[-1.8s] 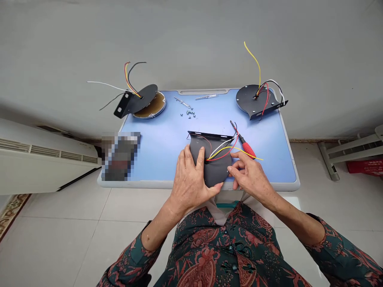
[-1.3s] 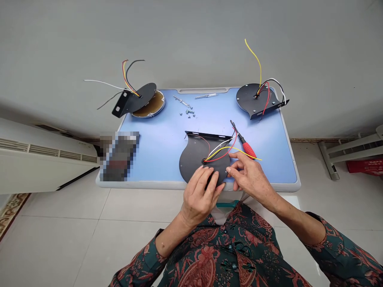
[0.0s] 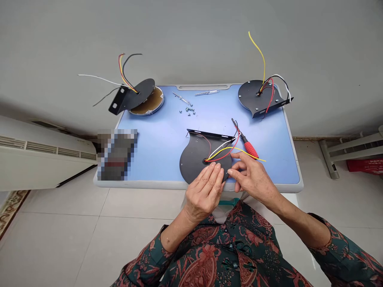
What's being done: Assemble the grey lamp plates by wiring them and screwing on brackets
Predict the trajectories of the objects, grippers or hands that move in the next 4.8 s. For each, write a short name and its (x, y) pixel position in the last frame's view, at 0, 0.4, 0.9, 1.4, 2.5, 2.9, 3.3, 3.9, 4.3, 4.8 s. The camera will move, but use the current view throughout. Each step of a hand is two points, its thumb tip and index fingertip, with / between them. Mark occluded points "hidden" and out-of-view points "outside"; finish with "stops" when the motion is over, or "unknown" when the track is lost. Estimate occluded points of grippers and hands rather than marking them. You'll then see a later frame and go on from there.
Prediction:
right hand: (229, 171)/(227, 158) (231, 168)/(227, 158) (229, 168)/(227, 158) (228, 168)/(228, 159) (201, 112)/(194, 108) (201, 112)/(199, 117) (202, 107)/(199, 111) (225, 174)/(231, 175) (227, 171)/(231, 174) (227, 170)/(232, 173)

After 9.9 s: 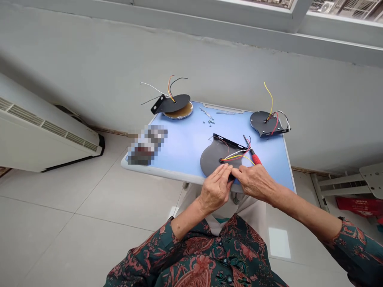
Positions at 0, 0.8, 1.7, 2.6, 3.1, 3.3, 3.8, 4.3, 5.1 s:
dark grey lamp plate with bracket and wires: (221, 158) (220, 158) (221, 160) (230, 162) stops
small silver screw: hidden hidden hidden hidden (246, 177) (246, 177) (252, 169) (251, 169) (249, 167)
left hand: (232, 180)/(235, 165) (230, 181)/(234, 169) (208, 178)/(212, 153) (234, 189)/(237, 177) (235, 186)/(246, 178) (236, 186)/(246, 177) (237, 186)/(245, 174) (239, 185)/(245, 174) (236, 185)/(241, 174)
right hand: (244, 176)/(237, 176) (214, 125)/(211, 124) (246, 184)/(242, 186) (254, 179)/(251, 183) (250, 176)/(246, 179) (250, 175)/(247, 177) (253, 169)/(252, 169) (253, 169)/(250, 170) (252, 166)/(249, 168)

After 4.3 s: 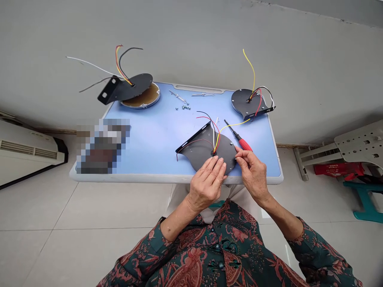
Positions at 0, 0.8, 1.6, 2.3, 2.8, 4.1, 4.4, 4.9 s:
small silver screw: (235, 158) (233, 156) (227, 169) (224, 168) hidden hidden (229, 169) (229, 169)
left hand: (225, 177)/(229, 164) (221, 177)/(225, 165) (223, 177)/(227, 166) (223, 178)/(228, 165) (220, 179)/(227, 165) (222, 177)/(226, 164) (223, 178)/(227, 164) (222, 176)/(221, 160)
right hand: (237, 157)/(235, 158) (236, 154)/(234, 157) (230, 167)/(226, 171) (228, 167)/(224, 171) (229, 166)/(229, 176) (231, 169)/(233, 175) (231, 162)/(243, 169) (239, 168)/(233, 175)

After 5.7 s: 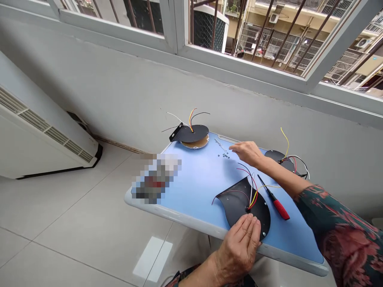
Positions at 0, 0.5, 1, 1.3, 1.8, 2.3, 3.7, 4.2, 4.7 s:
dark grey lamp plate with bracket and wires: (245, 208) (246, 209) (246, 209) (247, 207) (250, 216) (248, 211) stops
left hand: (260, 243)/(260, 224) (262, 248)/(263, 225) (223, 191)/(220, 179) (233, 188)/(234, 180) (233, 224)/(222, 202) (258, 242)/(262, 232) (256, 245)/(260, 230) (257, 242)/(259, 226) (260, 242)/(260, 226)
right hand: (237, 150)/(230, 151) (233, 153)/(231, 156) (290, 223)/(285, 218) (280, 233)/(273, 227) (271, 204)/(267, 203) (274, 235)/(271, 234) (272, 236)/(264, 235) (272, 232)/(269, 243) (276, 234)/(273, 246)

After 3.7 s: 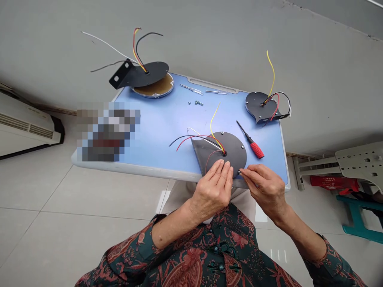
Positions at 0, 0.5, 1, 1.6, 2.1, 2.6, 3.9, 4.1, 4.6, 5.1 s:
left hand: (229, 181)/(234, 169) (230, 179)/(233, 166) (234, 178)/(234, 166) (233, 179)/(234, 166) (232, 179)/(233, 165) (232, 177)/(232, 166) (233, 179)/(233, 166) (233, 179)/(233, 166) (237, 178)/(234, 166) (228, 179)/(236, 171)
right hand: (245, 172)/(238, 172) (245, 169)/(242, 178) (249, 170)/(246, 179) (253, 171)/(246, 181) (251, 171)/(245, 181) (250, 173)/(245, 178) (245, 171)/(240, 176) (244, 171)/(240, 177) (265, 155)/(262, 154) (296, 187)/(288, 188)

